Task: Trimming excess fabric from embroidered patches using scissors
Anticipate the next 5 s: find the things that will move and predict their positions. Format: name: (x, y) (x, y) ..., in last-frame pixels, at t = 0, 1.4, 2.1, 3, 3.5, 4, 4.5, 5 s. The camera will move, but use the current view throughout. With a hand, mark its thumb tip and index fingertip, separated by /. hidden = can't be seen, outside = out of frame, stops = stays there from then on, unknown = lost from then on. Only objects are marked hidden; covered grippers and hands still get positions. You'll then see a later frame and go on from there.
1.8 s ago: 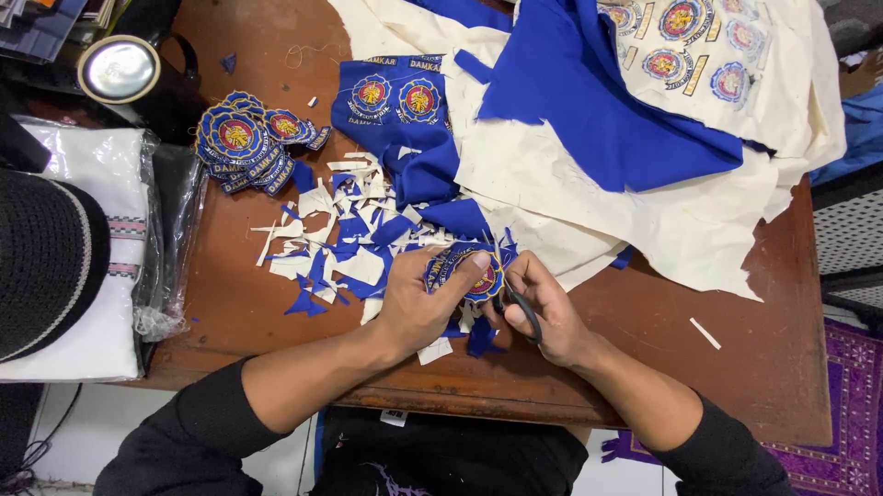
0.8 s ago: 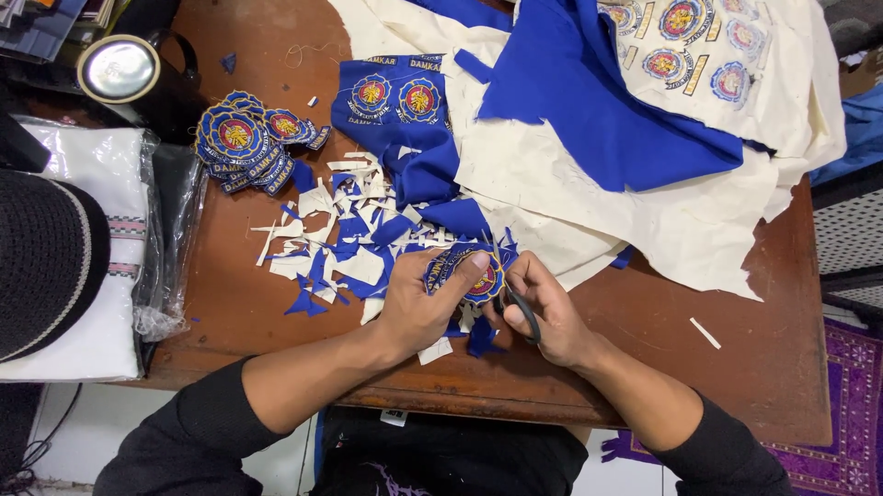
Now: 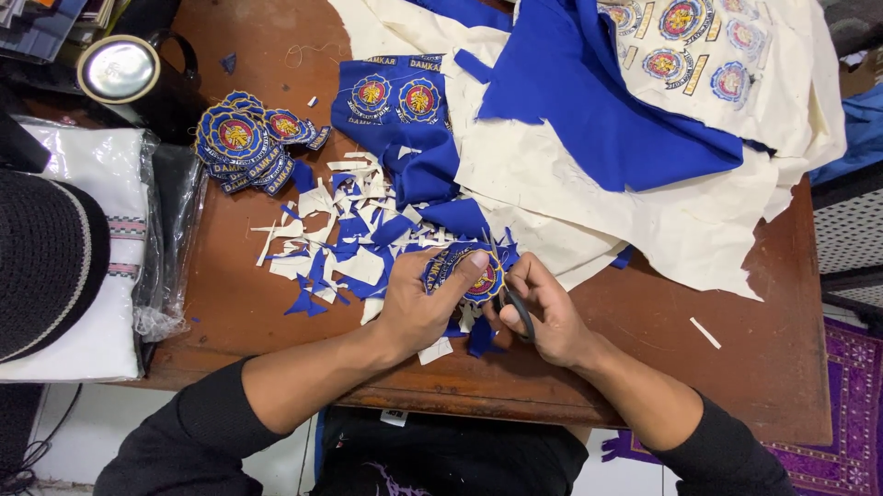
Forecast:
blue embroidered patch: (466, 271) (466, 233) (471, 234) (471, 233) (471, 232) (469, 236) (468, 229) (472, 221)
left hand: (480, 258)/(471, 300) (471, 235)/(471, 223) (467, 241)/(468, 231) (466, 241)/(465, 221) (476, 231)/(477, 233) (500, 244)/(480, 278) (484, 251)/(477, 252) (474, 241)/(477, 235)
right hand: (497, 313)/(521, 299) (502, 300)/(528, 295) (510, 296)/(530, 292) (510, 305)/(514, 285) (510, 295)/(522, 282) (510, 294)/(523, 282) (507, 298)/(524, 284) (502, 302)/(517, 287)

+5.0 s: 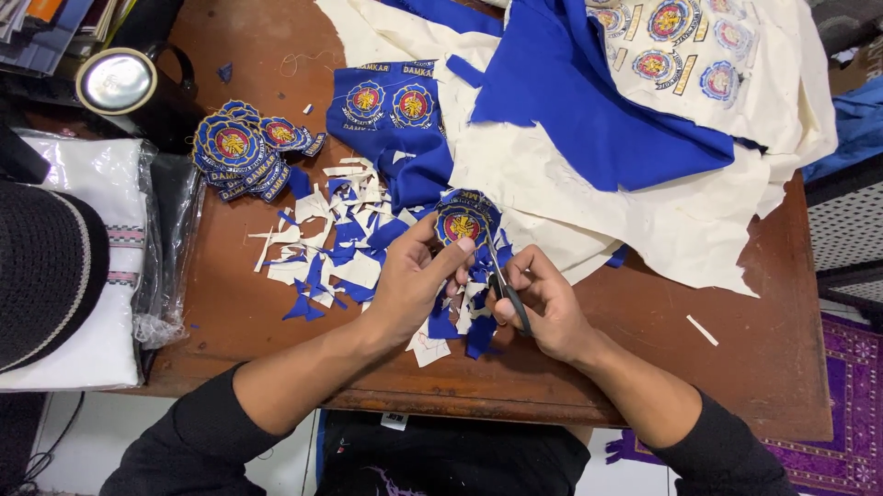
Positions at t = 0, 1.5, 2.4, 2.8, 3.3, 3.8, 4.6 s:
left hand: (468, 243)/(471, 237) (473, 242)/(477, 263) (474, 250)/(474, 273) (476, 251)/(476, 277) (477, 250)/(475, 274) (476, 250)/(477, 273) (474, 241)/(471, 244)

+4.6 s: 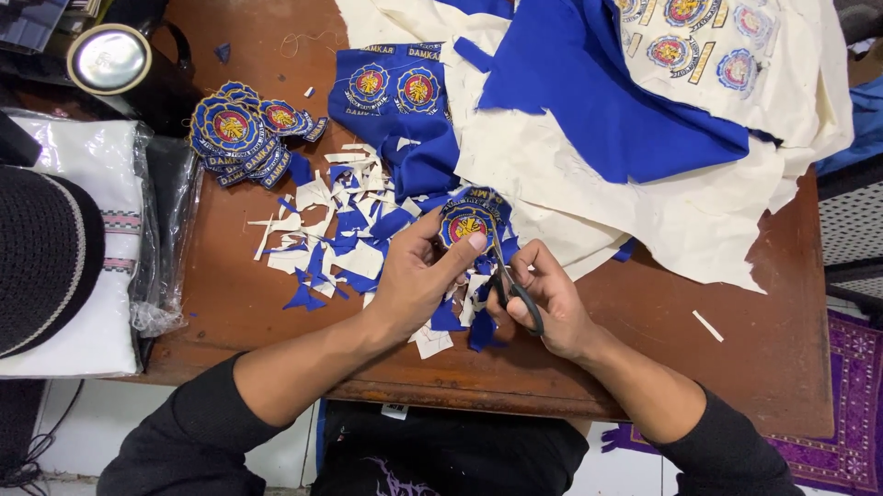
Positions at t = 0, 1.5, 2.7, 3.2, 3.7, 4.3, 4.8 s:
blue embroidered patch: (472, 223) (466, 250) stops
left hand: (481, 233)/(477, 237) (497, 266)/(484, 284) (501, 261)/(485, 283) (503, 257)/(483, 287) (492, 249)/(484, 271) (478, 253)/(472, 288) (477, 252)/(471, 292)
right hand: (510, 306)/(522, 283) (530, 324)/(529, 291) (520, 316)/(531, 288) (518, 313)/(533, 289) stops

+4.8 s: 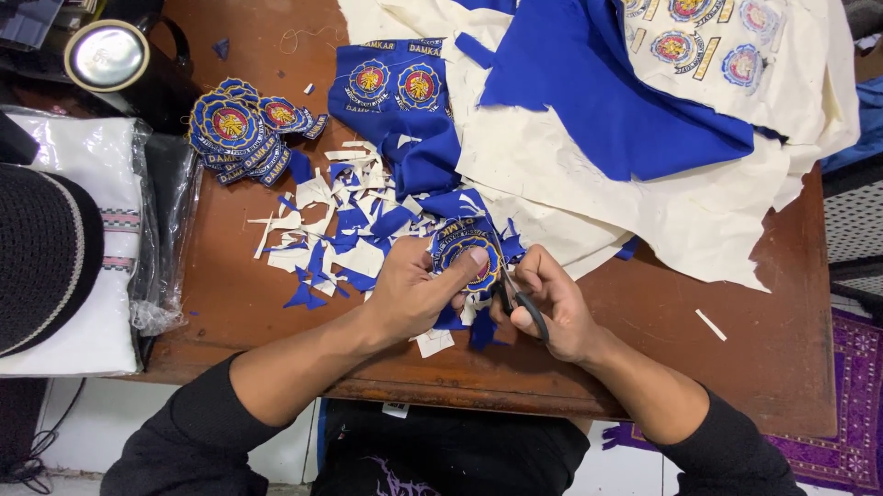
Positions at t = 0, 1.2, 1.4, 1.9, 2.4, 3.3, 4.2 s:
left hand: (479, 251)/(472, 291) (481, 254)/(474, 288) (482, 255)/(470, 291) (482, 258)/(471, 294) (477, 260)/(475, 286) (481, 246)/(482, 259) (476, 245)/(480, 259)

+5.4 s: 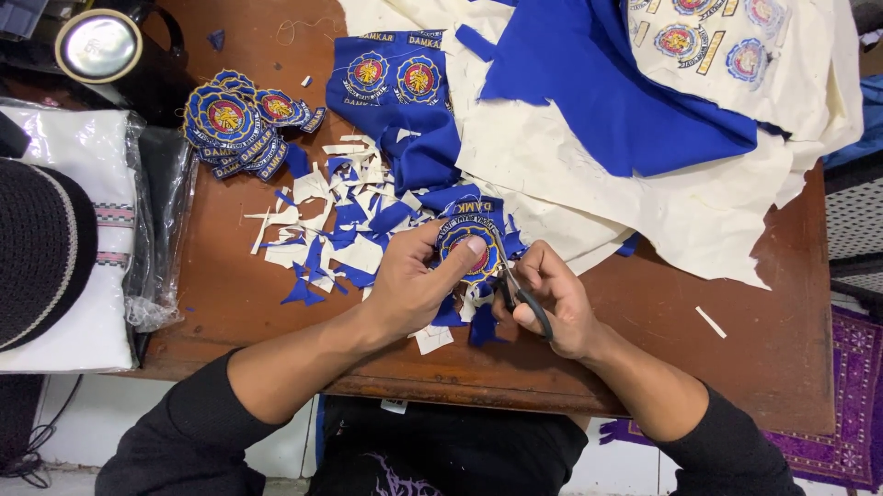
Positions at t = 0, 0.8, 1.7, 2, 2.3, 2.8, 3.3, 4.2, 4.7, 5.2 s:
left hand: (476, 240)/(478, 259) (482, 243)/(478, 249) (494, 255)/(493, 243) (493, 250)/(491, 220) (497, 251)/(495, 222) (493, 254)/(482, 263) (491, 256)/(476, 280) (490, 251)/(475, 279) (493, 248)/(479, 281) (490, 244)/(476, 280)
right hand: (518, 312)/(533, 290) (520, 307)/(535, 286) (523, 308)/(538, 283) (520, 304)/(537, 283) (520, 305)/(537, 283) (525, 310)/(522, 281) (522, 309)/(524, 281) (531, 313)/(517, 285) stops

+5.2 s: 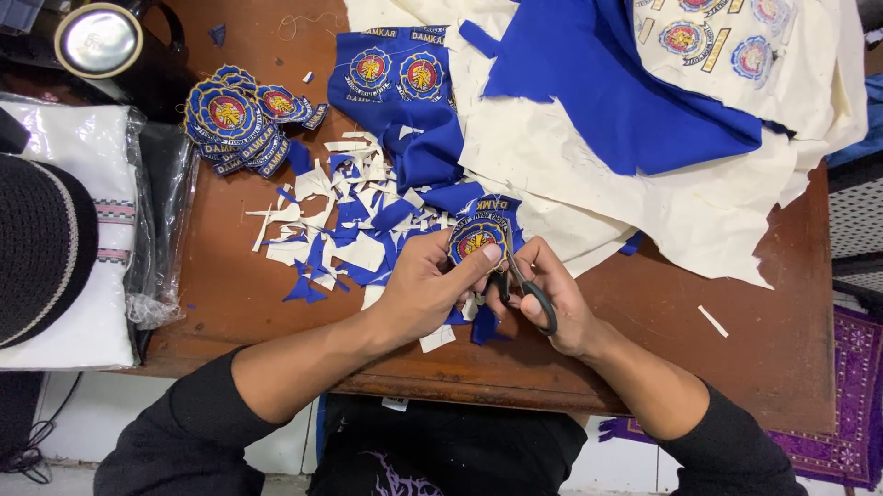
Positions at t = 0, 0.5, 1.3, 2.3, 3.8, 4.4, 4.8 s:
left hand: (494, 242)/(479, 279) (496, 242)/(478, 282) (494, 245)/(476, 271) (490, 250)/(484, 265) (488, 245)/(486, 263) (489, 250)/(492, 261) (488, 248)/(493, 243)

